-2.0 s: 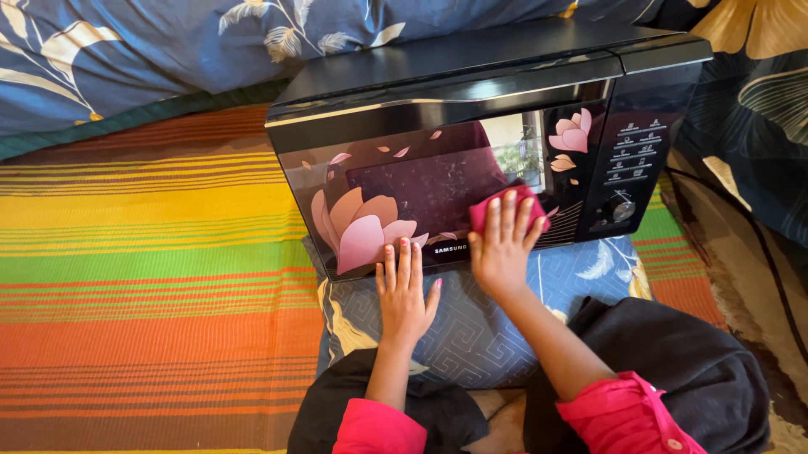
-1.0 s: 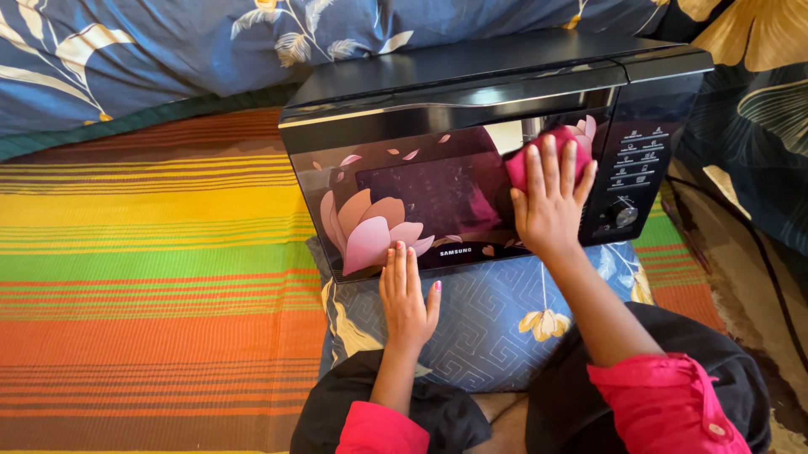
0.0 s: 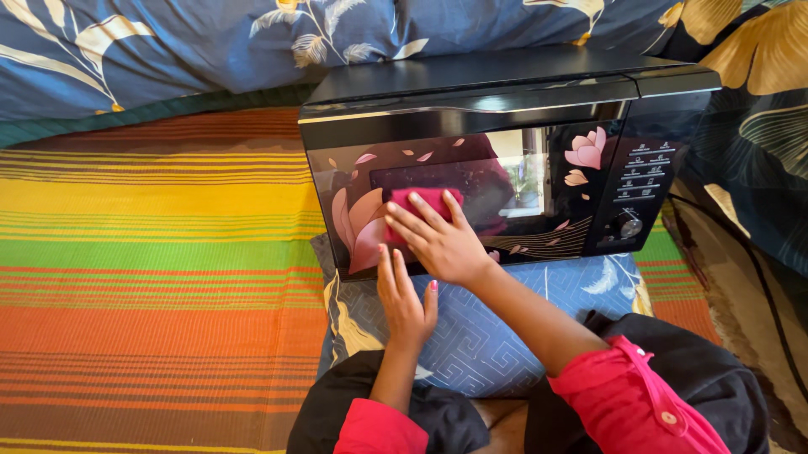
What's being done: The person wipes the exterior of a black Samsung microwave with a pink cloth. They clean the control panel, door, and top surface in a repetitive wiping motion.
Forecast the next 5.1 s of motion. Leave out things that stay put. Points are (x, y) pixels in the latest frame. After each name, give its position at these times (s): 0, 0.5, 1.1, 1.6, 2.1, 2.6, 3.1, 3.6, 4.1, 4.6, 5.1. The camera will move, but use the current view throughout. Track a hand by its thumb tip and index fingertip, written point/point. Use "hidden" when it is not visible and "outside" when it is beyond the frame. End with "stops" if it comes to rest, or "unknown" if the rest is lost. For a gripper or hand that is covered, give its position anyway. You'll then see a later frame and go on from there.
pink cloth: (423, 209) (443, 141) (368, 206) (364, 244) (405, 258) (490, 250) (577, 241) (607, 237) (644, 236) (683, 216) (645, 200)
left hand: (434, 280)/(395, 251) (424, 270)/(374, 250) (377, 271)/(333, 258) (340, 269)/(331, 255) (355, 268)/(325, 256) (367, 275)/(327, 258) (386, 285)/(352, 262) (403, 302)/(372, 277) (421, 305)/(396, 278) (448, 315)/(434, 285) (556, 322)/(559, 289)
right hand: (411, 244)/(391, 214) (412, 178)/(417, 133) (346, 240)/(331, 204) (356, 278)/(330, 257) (416, 289)/(383, 280) (500, 278)/(464, 270) (584, 269)/(550, 256) (616, 267)/(582, 253) (643, 264)/(617, 246) (673, 252)/(669, 214) (644, 221)/(661, 179)

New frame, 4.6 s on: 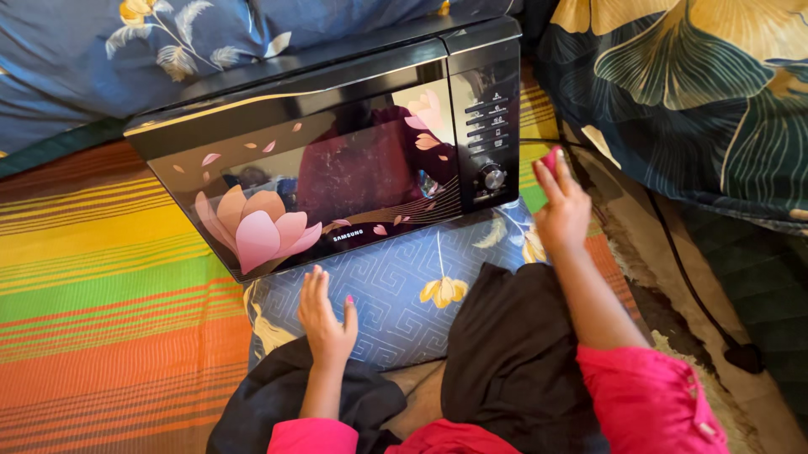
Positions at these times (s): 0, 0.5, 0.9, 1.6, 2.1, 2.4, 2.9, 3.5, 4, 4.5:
pink cloth: (550, 163) (513, 154) (537, 121) (506, 176) (507, 176) (519, 173) (514, 174) (510, 183) (508, 180) (502, 171)
left hand: (348, 299)/(323, 273) (442, 286)/(435, 254) (490, 241)/(485, 207) (506, 222)/(477, 186) (509, 228)/(483, 189) stops
right hand: (551, 198)/(537, 163) (518, 175)/(521, 131) (541, 140)/(552, 93) (501, 180)/(508, 165) (504, 180)/(508, 170) (510, 177)/(519, 165) (506, 175)/(514, 163) (502, 182)/(509, 169) (500, 179)/(509, 168) (494, 164)/(496, 155)

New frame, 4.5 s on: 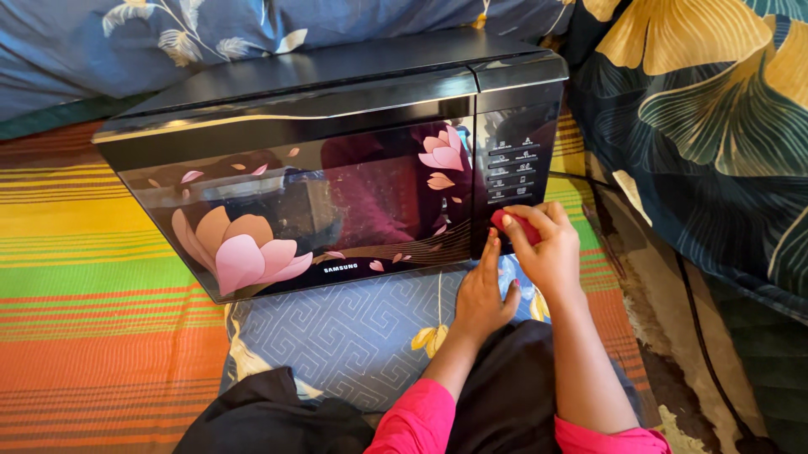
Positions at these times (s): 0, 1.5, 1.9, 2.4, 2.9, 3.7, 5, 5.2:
pink cloth: (516, 226) (510, 229) (576, 226) (513, 230) (527, 248) (506, 262) (506, 232) (500, 234)
left hand: (514, 283)/(491, 239) (512, 279)/(503, 255) (513, 282)/(515, 270) (513, 282)/(494, 245) (519, 291)/(498, 238) (517, 285)/(483, 233) (517, 286)/(491, 235) (517, 286)/(492, 236)
right hand: (508, 217)/(512, 206) (503, 225)/(514, 215) (574, 214)/(585, 206) (498, 231)/(516, 215) (512, 240)/(527, 226) (518, 236)/(514, 233) (495, 230)/(508, 214) (488, 233)/(500, 217)

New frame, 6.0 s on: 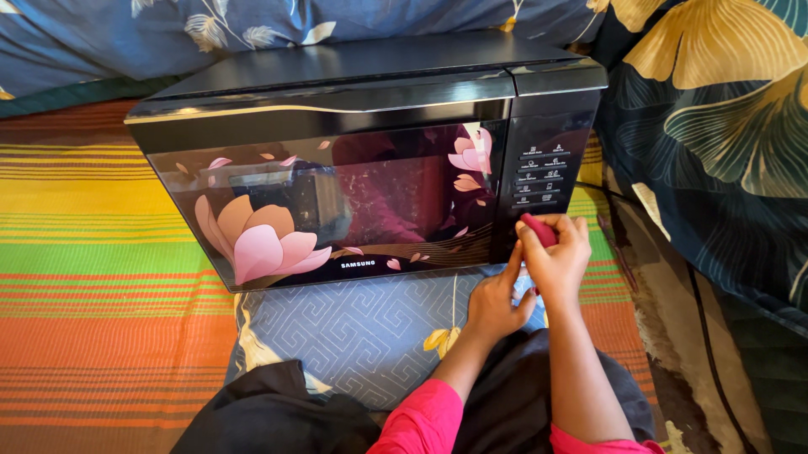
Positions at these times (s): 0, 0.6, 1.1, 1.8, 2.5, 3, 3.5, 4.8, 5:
pink cloth: (539, 231) (543, 250) (523, 242) (541, 255) (559, 242) (525, 235) (543, 244) (564, 212) (596, 209)
left hand: (533, 293)/(517, 241) (533, 295)/(517, 241) (535, 293)/(527, 265) (533, 299)/(518, 241) (535, 296)/(517, 243) (534, 296)/(510, 246) (535, 296)/(515, 245) (521, 393)/(511, 388) (510, 402)/(501, 390)
right hand: (523, 225)/(536, 223) (543, 220)/(546, 224) (514, 239)/(525, 226) (542, 228)/(548, 229) (544, 236)/(569, 229) (513, 244)/(518, 227) (532, 246)/(539, 223) (552, 204)/(572, 204) (582, 200)/(601, 200)

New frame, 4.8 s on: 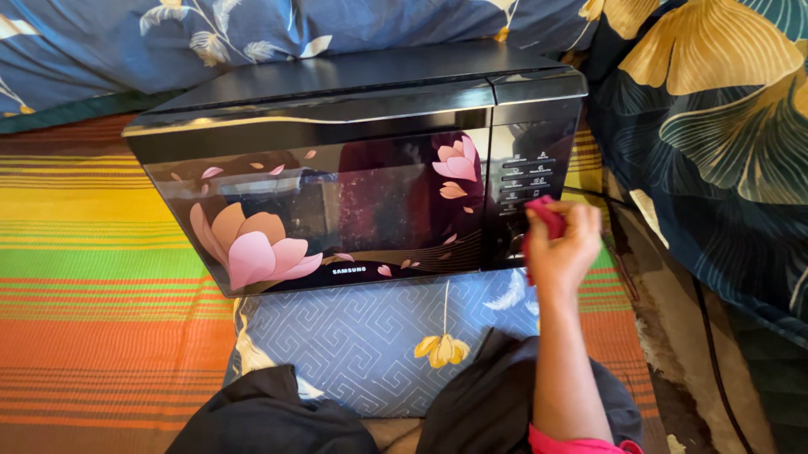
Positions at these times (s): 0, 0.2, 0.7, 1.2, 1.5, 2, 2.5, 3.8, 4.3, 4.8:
pink cloth: (544, 219) (576, 217) (519, 210) (512, 209) (506, 209) (572, 200) (506, 207) (540, 196) (501, 195) (557, 174)
left hand: (493, 401)/(485, 396) (480, 410)/(472, 398) (474, 400)/(469, 375) (490, 363)/(487, 329) (504, 297)/(507, 265) (508, 261)/(511, 228) (509, 271)/(503, 240) (498, 273)/(501, 238) (476, 182)/(477, 139) (473, 174)/(475, 129)
right hand: (533, 212)/(552, 211) (563, 207)/(580, 207) (508, 219)/(520, 201) (503, 221)/(514, 208) (500, 217)/(508, 204) (559, 204)/(573, 195) (492, 220)/(500, 206) (532, 196)/(545, 188) (495, 201)/(502, 189) (548, 175)/(560, 166)

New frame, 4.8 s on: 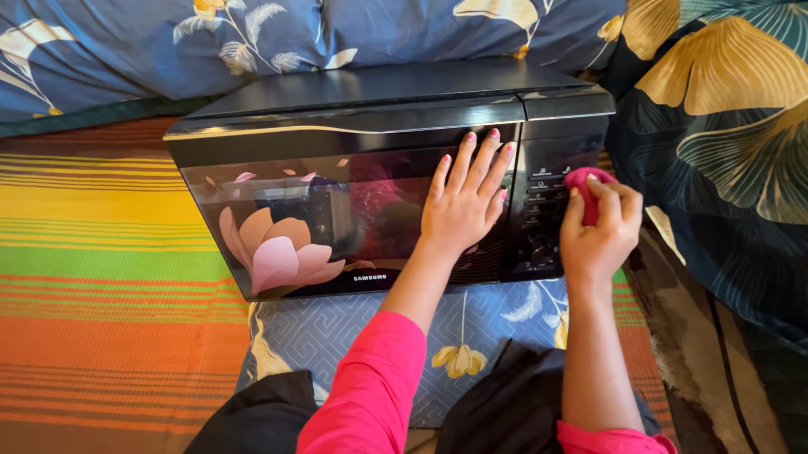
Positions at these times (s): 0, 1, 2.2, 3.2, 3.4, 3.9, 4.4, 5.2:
pink cloth: (588, 190) (566, 167) (591, 168) (466, 207) (449, 219) (478, 198) (518, 192) (450, 212)
left hand: (503, 187)/(509, 144) (498, 189)/(504, 147) (485, 229)/(484, 194) (471, 265)/(464, 236) (470, 273)/(459, 245) (470, 281)/(464, 248) (468, 281)/(466, 248) (470, 288)/(461, 255)
right hand: (578, 190)/(592, 182) (529, 196)/(569, 161) (553, 195)/(575, 155) (452, 243)/(439, 212) (436, 256)/(423, 223) (474, 236)/(457, 204) (493, 224)/(497, 189) (443, 248)/(425, 220)

